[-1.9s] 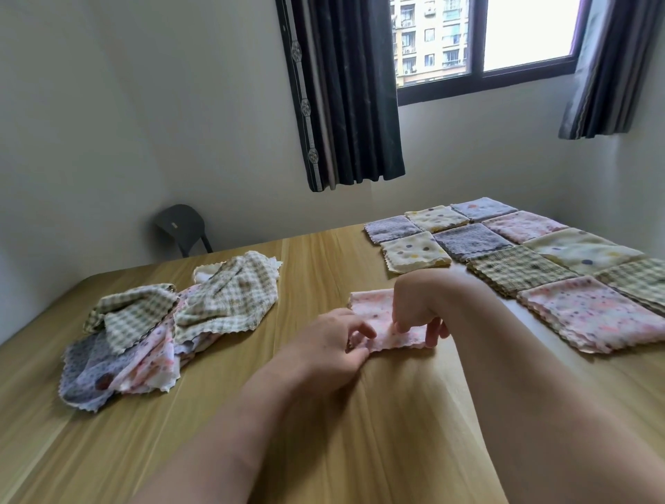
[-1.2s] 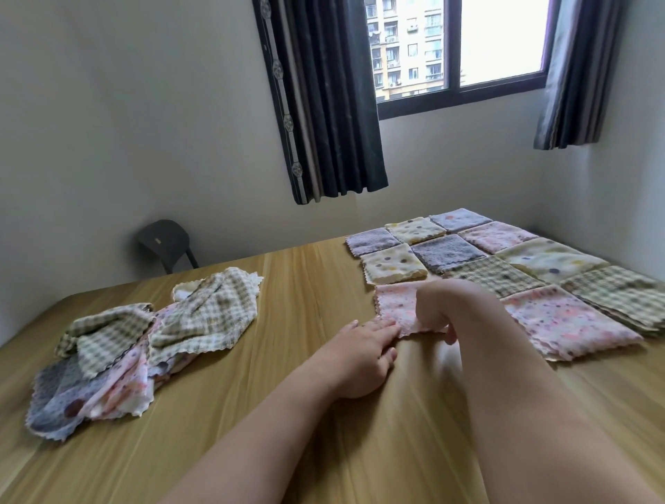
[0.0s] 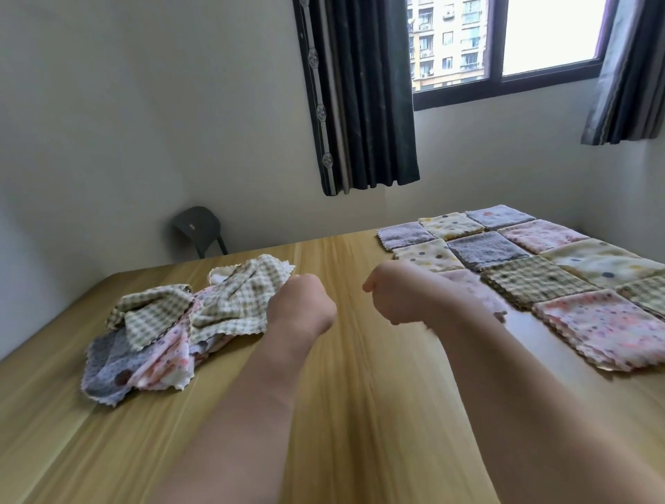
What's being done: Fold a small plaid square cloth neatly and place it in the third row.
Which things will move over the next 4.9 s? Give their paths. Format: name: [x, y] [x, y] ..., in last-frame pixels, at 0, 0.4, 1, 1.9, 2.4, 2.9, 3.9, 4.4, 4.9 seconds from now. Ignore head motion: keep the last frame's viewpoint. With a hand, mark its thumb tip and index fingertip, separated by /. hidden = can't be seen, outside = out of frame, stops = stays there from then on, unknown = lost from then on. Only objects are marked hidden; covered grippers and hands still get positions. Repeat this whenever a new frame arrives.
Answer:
green plaid cloth: [243, 297] [244, 298] [309, 287] [366, 294] [343, 262] [346, 330] [340, 359] [341, 358] [359, 311]
left hand: [308, 305]/[317, 307] [284, 337]/[291, 339] [297, 248]/[308, 218] [298, 264]/[315, 253] [270, 222]/[275, 221] [287, 324]/[284, 329] [281, 336]/[287, 334] [279, 346]/[286, 341] [289, 293]/[292, 269]
right hand: [395, 299]/[376, 296] [362, 304]/[347, 307] [335, 282]/[338, 231] [393, 205]/[396, 207] [411, 218]/[397, 216] [419, 317]/[413, 325] [398, 317]/[390, 314] [396, 328]/[390, 322] [402, 286]/[405, 280]

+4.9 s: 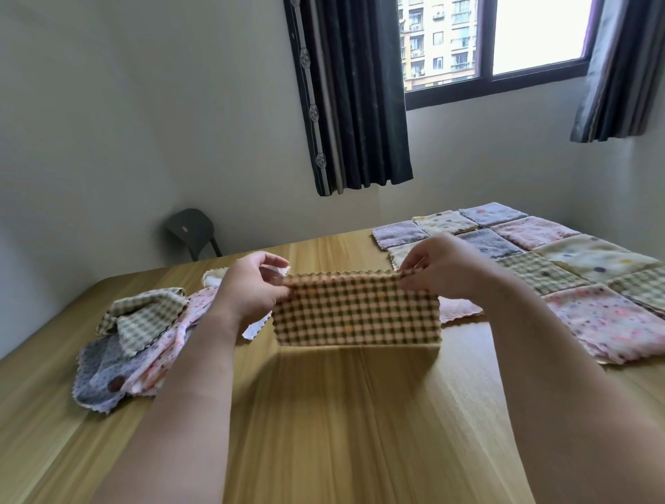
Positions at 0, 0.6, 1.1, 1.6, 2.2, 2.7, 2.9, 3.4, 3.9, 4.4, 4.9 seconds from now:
green plaid cloth: [356, 310] [365, 289] [366, 297] [363, 301] [346, 299] [342, 349] [339, 354] [339, 354] [339, 354] [339, 354] [348, 363]
left hand: [285, 293]/[288, 269] [294, 262]/[295, 259] [289, 272]/[299, 270] [298, 290]/[298, 286] [285, 270]/[273, 298] [287, 359]/[279, 354] [298, 338]/[284, 342] [335, 339]/[332, 314] [305, 337]/[290, 320] [272, 328]/[273, 317] [282, 335]/[290, 336]
right hand: [399, 284]/[402, 278] [423, 251]/[412, 252] [413, 261]/[409, 262] [408, 270]/[407, 269] [387, 283]/[382, 279] [394, 374]/[388, 361] [371, 350]/[394, 352] [349, 348]/[332, 323] [369, 335]/[379, 310] [398, 338]/[393, 329] [394, 331]/[391, 331]

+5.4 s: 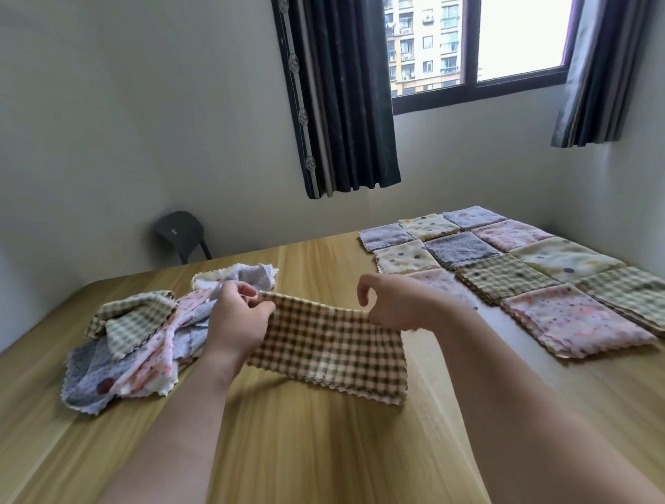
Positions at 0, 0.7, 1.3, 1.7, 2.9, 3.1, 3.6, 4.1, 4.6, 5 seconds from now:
green plaid cloth: [328, 346] [319, 321] [329, 317] [328, 318] [311, 329] [312, 322] [323, 310] [329, 297] [300, 299] [303, 299]
left hand: [270, 299]/[258, 293] [295, 278]/[306, 273] [332, 265]/[328, 265] [317, 267]/[316, 263] [292, 269]/[286, 252] [284, 269]/[277, 253] [284, 265]/[278, 252] [286, 268]/[300, 272] [254, 257]/[259, 268] [255, 256]/[259, 267]
right hand: [382, 309]/[363, 306] [337, 302]/[345, 306] [333, 276]/[341, 283] [331, 284]/[344, 290] [315, 308]/[318, 302] [314, 295]/[339, 298] [334, 259]/[368, 284] [332, 249]/[340, 251] [322, 239]/[328, 246] [336, 246]/[337, 283]

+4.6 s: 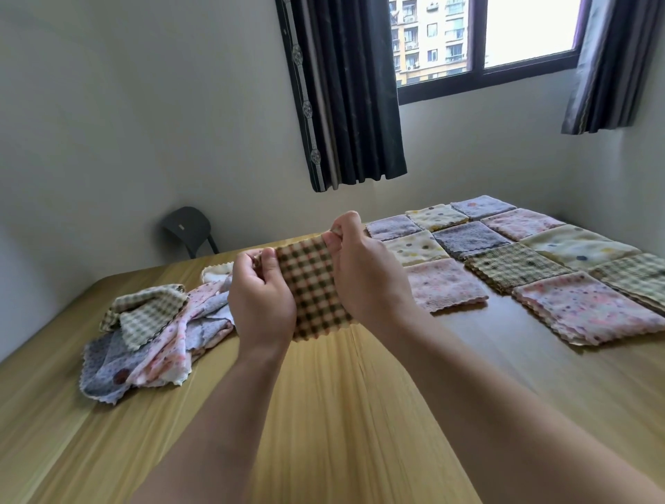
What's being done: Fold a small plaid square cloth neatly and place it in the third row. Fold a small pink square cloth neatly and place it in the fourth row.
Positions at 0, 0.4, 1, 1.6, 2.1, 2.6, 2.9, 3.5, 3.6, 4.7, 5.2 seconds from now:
green plaid cloth: [312, 288] [315, 288] [326, 295] [446, 336] [483, 332] [482, 333] [477, 333] [497, 331] stops
left hand: [264, 248]/[269, 259] [265, 247]/[269, 258] [281, 258]/[275, 266] [419, 346]/[415, 319] [453, 340]/[458, 323] [473, 341]/[469, 315] [461, 337]/[458, 312] [332, 290]/[329, 284] [277, 294]/[281, 291] [275, 319]/[261, 306] [212, 348]/[200, 340]
right hand: [331, 229]/[338, 236] [345, 236]/[347, 273] [350, 236]/[355, 257] [466, 299]/[464, 294] [516, 323]/[509, 316] [512, 326]/[495, 327] [507, 325]/[495, 331] [413, 295]/[393, 300] [363, 296]/[345, 301] [307, 292]/[302, 297] [288, 295]/[285, 300]

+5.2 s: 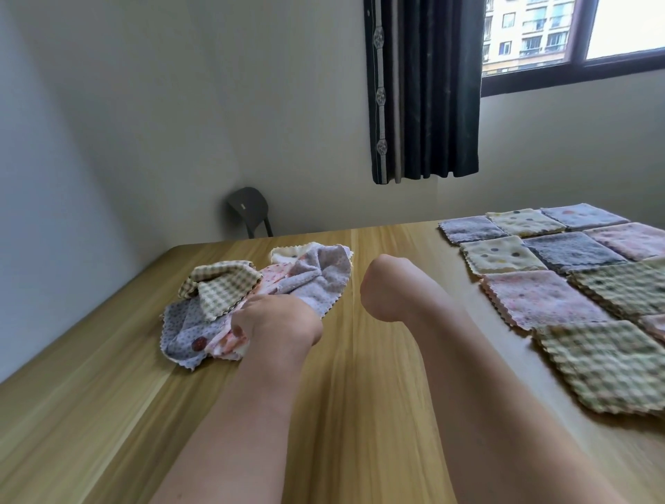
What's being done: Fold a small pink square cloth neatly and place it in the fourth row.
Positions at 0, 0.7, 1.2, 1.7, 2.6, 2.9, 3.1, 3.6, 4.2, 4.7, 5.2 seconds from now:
pink speckled cloth: [235, 329] [231, 316] [295, 224] [322, 271] [401, 257] [402, 276] [422, 308] [394, 262] [400, 348] [392, 341] [391, 340]
left hand: [290, 330]/[275, 320] [274, 291]/[273, 296] [277, 199]/[239, 153] [297, 185]/[306, 209] [329, 214]/[331, 194] [323, 239]/[341, 212] [321, 240]/[346, 237] [328, 244]/[347, 234] [360, 339]/[354, 341] [343, 310]/[345, 317] [339, 325]/[347, 313]
right hand: [375, 288]/[376, 293] [375, 292]/[374, 298] [335, 269]/[340, 217] [330, 225]/[340, 229] [407, 204]/[404, 227] [408, 207]/[428, 223] [425, 237]/[428, 228] [483, 217]/[448, 200] [469, 336]/[456, 316] [455, 316]/[451, 309] [430, 341]/[434, 317]

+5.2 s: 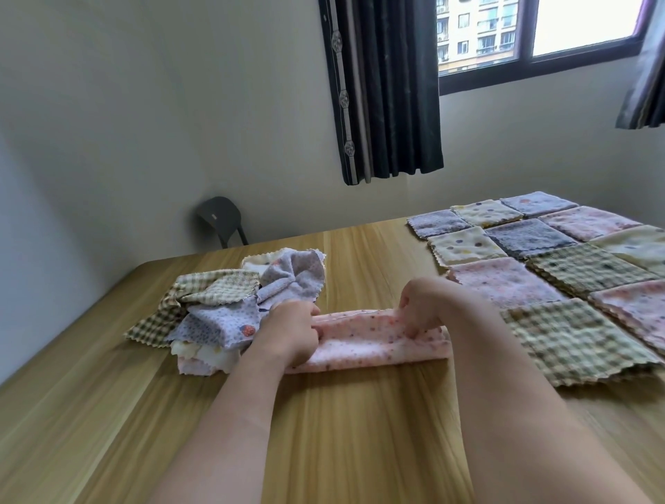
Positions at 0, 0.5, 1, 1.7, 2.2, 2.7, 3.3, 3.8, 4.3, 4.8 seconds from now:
pink speckled cloth: [365, 339] [372, 320] [364, 294] [361, 270] [362, 271] [362, 272] [367, 276] [359, 275] [373, 321] [376, 330]
left hand: [313, 329]/[321, 316] [307, 293]/[313, 282] [305, 255]/[296, 253] [284, 237]/[284, 249] [280, 248]/[288, 248] [283, 244]/[286, 252] [293, 266]/[287, 270] [304, 282]/[298, 277] [306, 350]/[315, 349] [358, 315]/[356, 308]
right hand: [402, 335]/[405, 311] [401, 294]/[391, 279] [422, 275]/[420, 270] [414, 228]/[416, 239] [414, 219]/[419, 243] [422, 227]/[422, 238] [431, 230]/[426, 234] [411, 223]/[412, 251] [433, 327]/[427, 316] [369, 285]/[359, 290]

